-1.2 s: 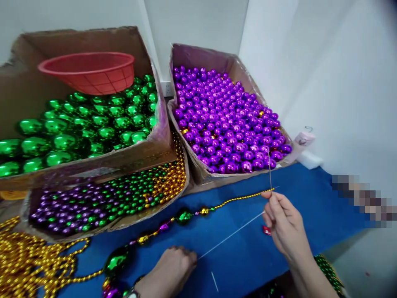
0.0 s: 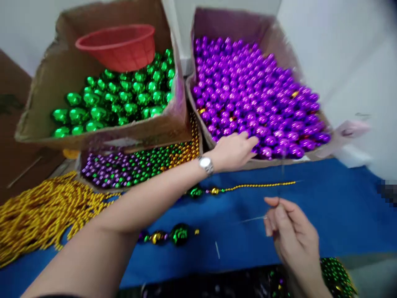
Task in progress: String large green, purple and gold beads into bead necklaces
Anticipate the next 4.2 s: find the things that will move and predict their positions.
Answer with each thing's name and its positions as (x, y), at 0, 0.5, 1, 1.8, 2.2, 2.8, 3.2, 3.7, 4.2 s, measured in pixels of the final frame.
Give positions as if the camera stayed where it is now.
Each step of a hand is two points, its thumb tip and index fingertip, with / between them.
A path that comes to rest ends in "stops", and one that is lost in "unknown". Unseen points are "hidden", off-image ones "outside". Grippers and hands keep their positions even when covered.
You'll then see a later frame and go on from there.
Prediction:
long beading needle: (281, 180) (245, 193) (217, 202) (215, 203) (213, 203) (213, 201) (219, 195) (219, 199) (206, 210)
large purple bead: hidden (231, 148) (195, 178) (194, 180) (190, 180) (180, 179) (125, 178) (133, 185) (153, 194)
left hand: (255, 156)/(255, 149) (236, 153)/(239, 143) (194, 176)/(194, 167) (194, 181)/(192, 172) (190, 180)/(189, 172) (179, 180)/(179, 171) (125, 182)/(122, 165) (131, 188)/(130, 171) (152, 197)/(154, 182)
right hand: (277, 210)/(266, 202) (258, 220)/(248, 209) (235, 227)/(227, 218) (232, 228)/(225, 220) (229, 227)/(222, 219) (232, 228)/(225, 219) (235, 224)/(229, 213) (235, 227)/(229, 215) (224, 236)/(217, 225)

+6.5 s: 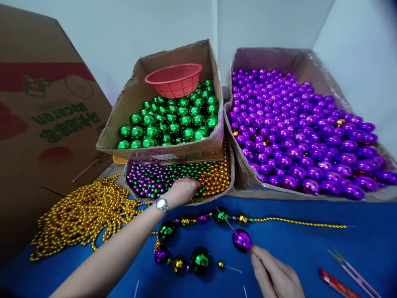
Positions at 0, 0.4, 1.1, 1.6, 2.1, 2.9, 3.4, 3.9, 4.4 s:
long beading needle: (231, 227) (233, 225) (234, 224) (230, 223) (217, 227) (217, 231) (217, 232) (230, 232) (244, 233)
large purple bead: (242, 241) (243, 238) (244, 238) (238, 234) (226, 236) (226, 240) (225, 240) (236, 241) (249, 242)
small green bead: hidden hidden (204, 185) (208, 200) (197, 206) (199, 212) (199, 213) (226, 229) (241, 227)
left hand: (195, 189)/(197, 190) (195, 183)/(198, 182) (205, 187)/(209, 183) (208, 198)/(211, 193) (197, 205)/(197, 199) (199, 214)/(198, 207) (199, 212)/(198, 208) (228, 230)/(226, 223) (235, 220)/(237, 217)
right hand: (254, 263)/(246, 252) (256, 261)/(247, 249) (257, 259)/(249, 248) (252, 255)/(243, 246) (240, 255)/(231, 250) (239, 261)/(231, 253) (238, 259)/(230, 252) (248, 263)/(239, 254) (258, 261)/(250, 260)

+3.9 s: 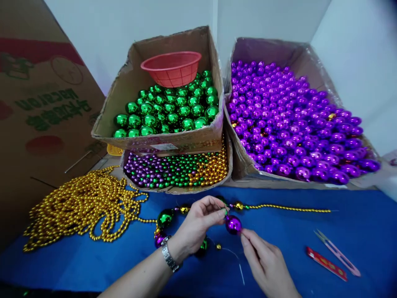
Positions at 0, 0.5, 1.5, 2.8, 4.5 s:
long beading needle: (228, 218) (241, 218) (245, 210) (236, 204) hidden
large purple bead: (233, 225) (246, 225) (254, 226) (243, 217) hidden
small green bead: (225, 213) (238, 212) (247, 214) (236, 206) hidden
left hand: (227, 214)/(225, 208) (234, 204)/(236, 202) (211, 166)/(211, 166) (194, 176)/(199, 175) (197, 172)/(197, 175)
right hand: (245, 243)/(236, 236) (253, 242)/(246, 241) (263, 240)/(258, 248) (253, 231)/(246, 229) unknown

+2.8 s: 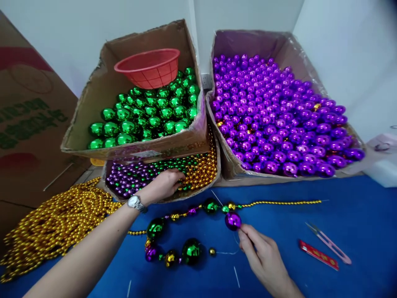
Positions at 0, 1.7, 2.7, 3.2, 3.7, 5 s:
long beading needle: (225, 208) hidden hidden hidden (224, 208) (210, 209)
large purple bead: (233, 221) hidden hidden hidden (235, 223) (223, 224)
small green bead: (225, 210) hidden hidden hidden (226, 212) (213, 213)
large gold bead: hidden hidden hidden hidden (204, 182) (188, 192)
left hand: (181, 182)/(187, 180) (184, 178)/(185, 180) (234, 119)/(232, 114) (240, 109)/(237, 105) (200, 178)/(205, 173) (191, 196)/(189, 183)

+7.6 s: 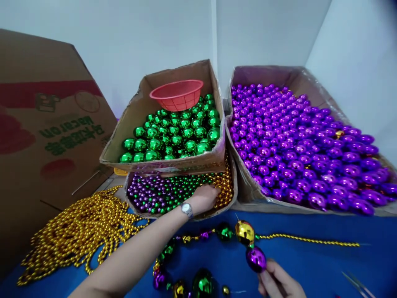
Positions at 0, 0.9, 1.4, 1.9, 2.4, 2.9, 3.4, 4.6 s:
long beading needle: hidden hidden (231, 246) (232, 248) (234, 248) (235, 247) (236, 246) (238, 253)
small green bead: hidden hidden (231, 248) (232, 251) (234, 249) (235, 248) (236, 247) (238, 254)
large gold bead: hidden hidden (222, 237) (223, 239) (225, 237) (225, 237) (226, 237) (229, 241)
small gold bead: hidden (207, 208) (207, 217) (209, 220) (213, 219) hidden hidden hidden
left hand: (215, 199)/(217, 198) (205, 209)/(208, 203) (206, 217)/(208, 209) (208, 220)/(211, 213) (213, 219)/(213, 212) (193, 196)/(197, 190) (206, 197)/(206, 197) (225, 235)/(223, 226)

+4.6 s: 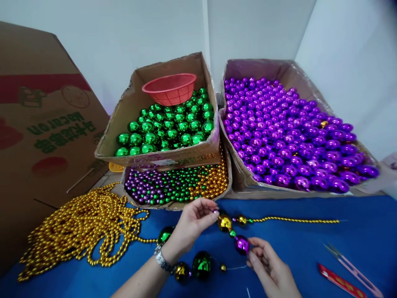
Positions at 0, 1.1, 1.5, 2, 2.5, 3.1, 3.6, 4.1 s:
long beading needle: (233, 233) (286, 198) (368, 204) (381, 209) (369, 211) (393, 219) (310, 205) (303, 193)
large purple bead: (241, 245) hidden hidden (228, 267) (218, 252) (218, 252) hidden hidden
small green bead: (233, 233) hidden hidden (238, 252) (238, 252) (238, 252) hidden hidden
large gold bead: (225, 223) (267, 266) (257, 259) (246, 251) (246, 251) (246, 251) (246, 251) hidden
small light purple bead: (216, 213) (249, 251) (258, 263) (256, 251) (256, 251) (256, 251) (256, 251) hidden
left hand: (220, 216)/(218, 209) (286, 286)/(283, 264) (258, 274)/(254, 269) (227, 276)/(230, 244) (196, 254)/(207, 240) (205, 256)/(210, 236) (243, 268)/(247, 243) (272, 235)/(278, 232)
right hand: (250, 255)/(246, 243) (285, 236)/(273, 235) (356, 239)/(346, 236) (363, 237)/(351, 233) (354, 235)/(347, 233) (368, 236)/(360, 231) (307, 245)/(295, 237) (301, 227)/(287, 223)

